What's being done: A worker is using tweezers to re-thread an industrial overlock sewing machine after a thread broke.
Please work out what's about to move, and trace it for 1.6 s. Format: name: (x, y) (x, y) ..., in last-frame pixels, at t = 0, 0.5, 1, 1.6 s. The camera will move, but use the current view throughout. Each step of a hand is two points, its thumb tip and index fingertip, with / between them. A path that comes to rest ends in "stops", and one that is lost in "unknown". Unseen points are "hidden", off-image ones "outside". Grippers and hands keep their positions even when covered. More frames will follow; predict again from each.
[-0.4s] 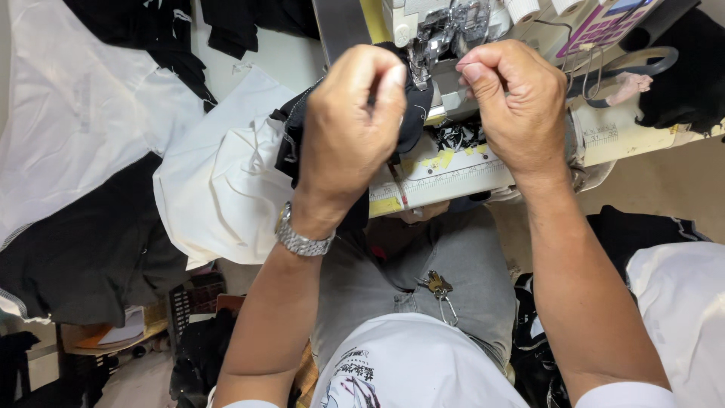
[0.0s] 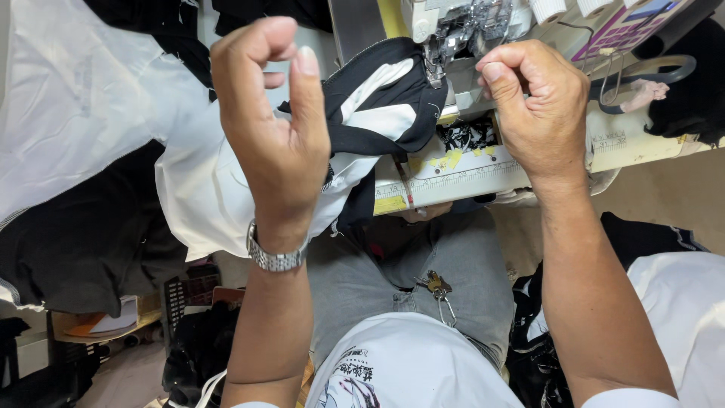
thin sewing thread: (478, 68) (483, 69) (497, 61) (483, 70)
right hand: (493, 65)/(486, 78) (501, 60)/(495, 72) (519, 58)/(513, 65) (494, 63)/(489, 70)

